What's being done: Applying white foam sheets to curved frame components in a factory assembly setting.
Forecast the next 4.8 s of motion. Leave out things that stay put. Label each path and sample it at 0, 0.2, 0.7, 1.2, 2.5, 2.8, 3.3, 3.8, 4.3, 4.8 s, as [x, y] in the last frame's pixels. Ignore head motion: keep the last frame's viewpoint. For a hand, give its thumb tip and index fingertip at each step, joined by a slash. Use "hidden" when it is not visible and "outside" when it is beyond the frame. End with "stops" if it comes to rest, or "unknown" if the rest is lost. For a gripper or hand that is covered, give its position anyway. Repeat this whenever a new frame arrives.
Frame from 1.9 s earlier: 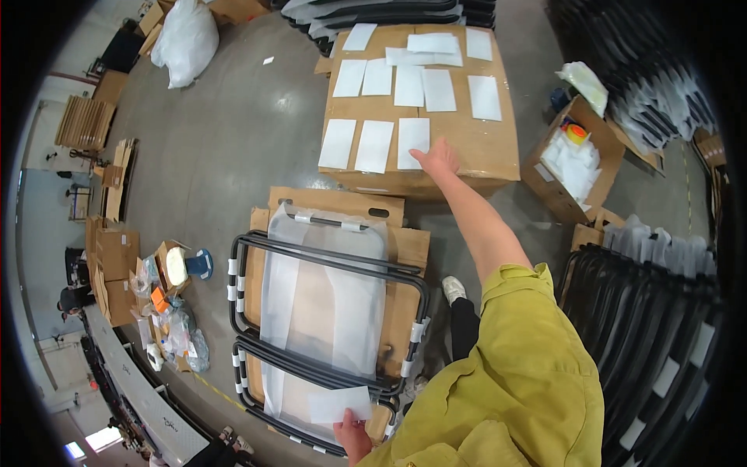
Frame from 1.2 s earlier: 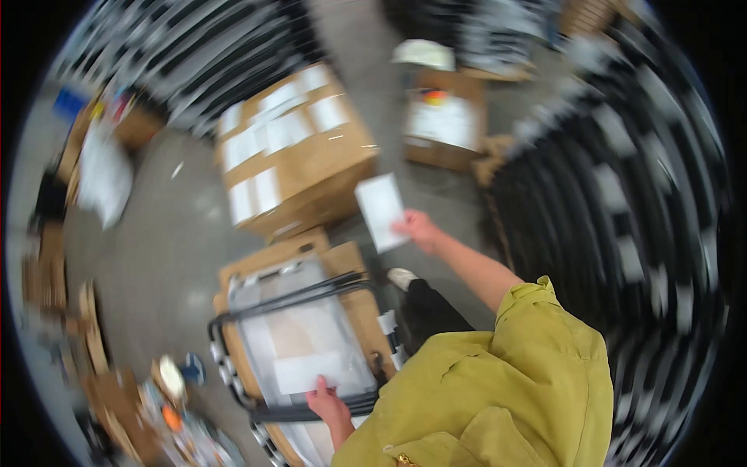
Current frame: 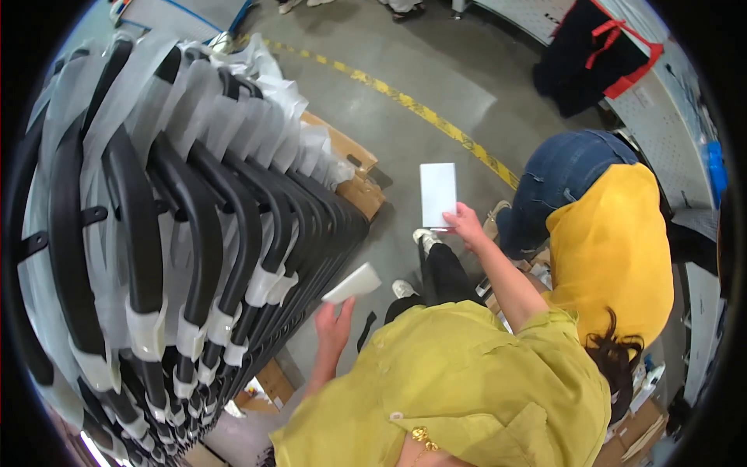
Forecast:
white foam sheet: [353, 284] [378, 269] [298, 320] [273, 365] [197, 404] [191, 408] [191, 359] [207, 381] [224, 395] [228, 389]
white foam sheet: [438, 195] [428, 163] [187, 188] outside [133, 447] [142, 417] [143, 400] hidden hidden hidden
left hand: [352, 300]/[348, 295] [368, 289]/[362, 279] [307, 337]/[297, 327] [284, 376]/[274, 368] [214, 413]/[201, 405] [206, 418]/[197, 408] [199, 370]/[191, 359] [219, 397]/[215, 381] [247, 412]/[258, 399] [250, 403]/[265, 388]
right hand: [445, 213]/[442, 209] [448, 185]/[440, 175] [286, 195]/[252, 141] unknown

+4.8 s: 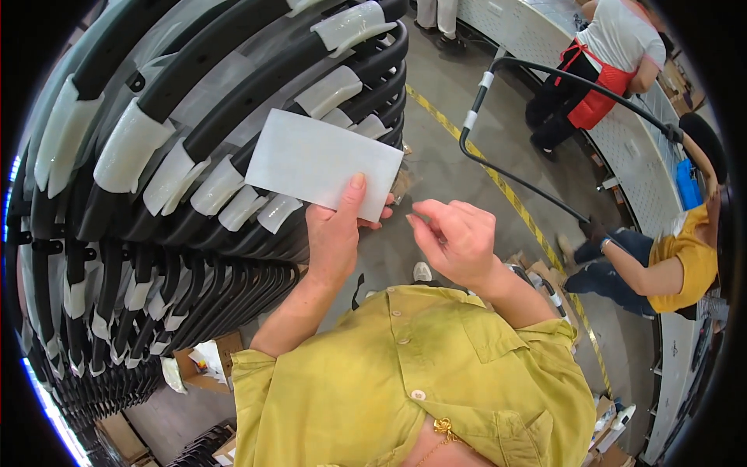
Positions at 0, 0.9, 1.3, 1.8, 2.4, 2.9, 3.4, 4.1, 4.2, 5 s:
white foam sheet: [323, 163] [354, 164] [365, 162] [369, 174] [371, 171] [381, 168] [389, 169] [384, 168] [386, 169] [404, 168]
left hand: [358, 176]/[373, 177] [395, 174]/[402, 172] [405, 173]/[406, 170] [408, 181]/[403, 171] [405, 178]/[405, 175] [415, 176]/[412, 167] [418, 176]/[416, 170] [414, 175]/[414, 172] [416, 176]/[417, 171] [432, 174]/[426, 165]
right hand: [417, 215]/[423, 208] [434, 196]/[438, 189] [438, 194]/[443, 188] [440, 195]/[444, 194] [447, 195]/[452, 186] [452, 194]/[452, 186] [451, 186]/[456, 187] [450, 192]/[453, 182] [449, 192]/[451, 181] [460, 179]/[465, 176]

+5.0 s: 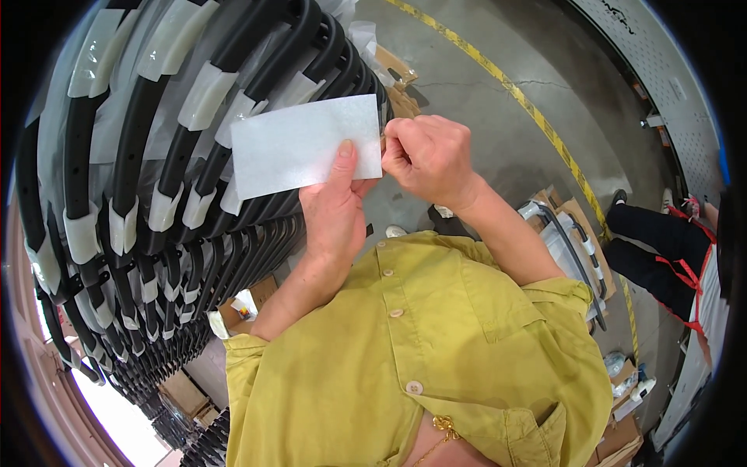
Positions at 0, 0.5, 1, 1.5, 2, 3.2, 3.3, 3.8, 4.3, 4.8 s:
white foam sheet: [306, 146] [303, 152] [325, 154] [391, 92] [486, 5] outside outside outside [543, 55] [555, 56]
left hand: [343, 144]/[348, 128] [339, 151]/[354, 140] [364, 160]/[368, 140] [435, 92]/[438, 79] [526, 23]/[511, 18] outside outside outside [552, 21]/[527, 7] [553, 21]/[543, 21]
right hand: [395, 137]/[397, 136] [409, 139]/[405, 140] [408, 159]/[414, 161] [497, 91]/[494, 95] [573, 49]/[564, 36] [602, 9]/[590, 3] [600, 14]/[587, 8] [554, 1]/outside [565, 32]/[547, 23] [571, 12]/[569, 5]

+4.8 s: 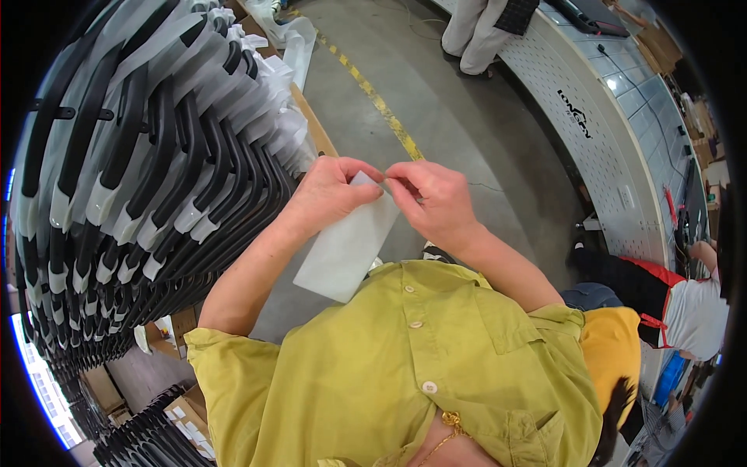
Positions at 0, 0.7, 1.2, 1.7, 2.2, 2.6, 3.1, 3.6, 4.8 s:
white foam sheet: [347, 241] [350, 226] [334, 241] [324, 250] [319, 245] [341, 249] [403, 243] [399, 180] [329, 112]
left hand: [373, 192]/[375, 184] [379, 190]/[384, 178] [364, 194]/[371, 183] [354, 204]/[360, 197] [349, 200]/[351, 196] [368, 226]/[366, 214] [403, 243]/[399, 232] [402, 179]/[404, 175] [276, 127]/[271, 137]
right hand: [395, 182]/[395, 174] [396, 181]/[399, 178] [390, 178]/[390, 178] [419, 155]/[419, 155] [401, 171]/[397, 162] [381, 211]/[374, 191] [431, 231]/[421, 220] [415, 179]/[412, 177] [337, 108]/[337, 111]

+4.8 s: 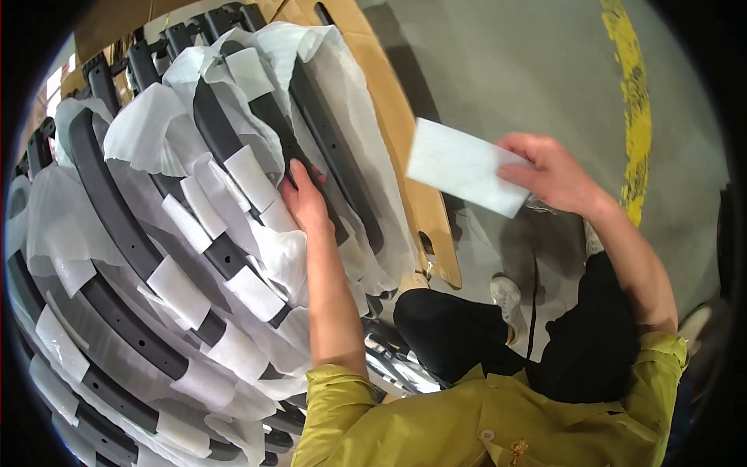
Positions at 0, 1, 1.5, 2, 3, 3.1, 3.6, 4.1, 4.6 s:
white foam sheet: [469, 167] [408, 178] [392, 179] [387, 186] [370, 199] [370, 197] [369, 194] [360, 196] [369, 193]
left hand: [295, 163]/[296, 166] [360, 195]/[344, 192] [348, 191]/[354, 189] [366, 204]/[361, 201] [373, 211]/[364, 206] [372, 208]/[363, 203] [371, 204]/[360, 205] [383, 201]/[365, 200] [356, 203]/[359, 201]
right hand: [504, 169]/[499, 158] [426, 159]/[421, 156] [390, 167]/[395, 166] [402, 184]/[400, 183] [382, 189]/[381, 186] [383, 190]/[381, 188] [384, 195]/[388, 197] [364, 203]/[370, 208] [373, 193]/[373, 173]

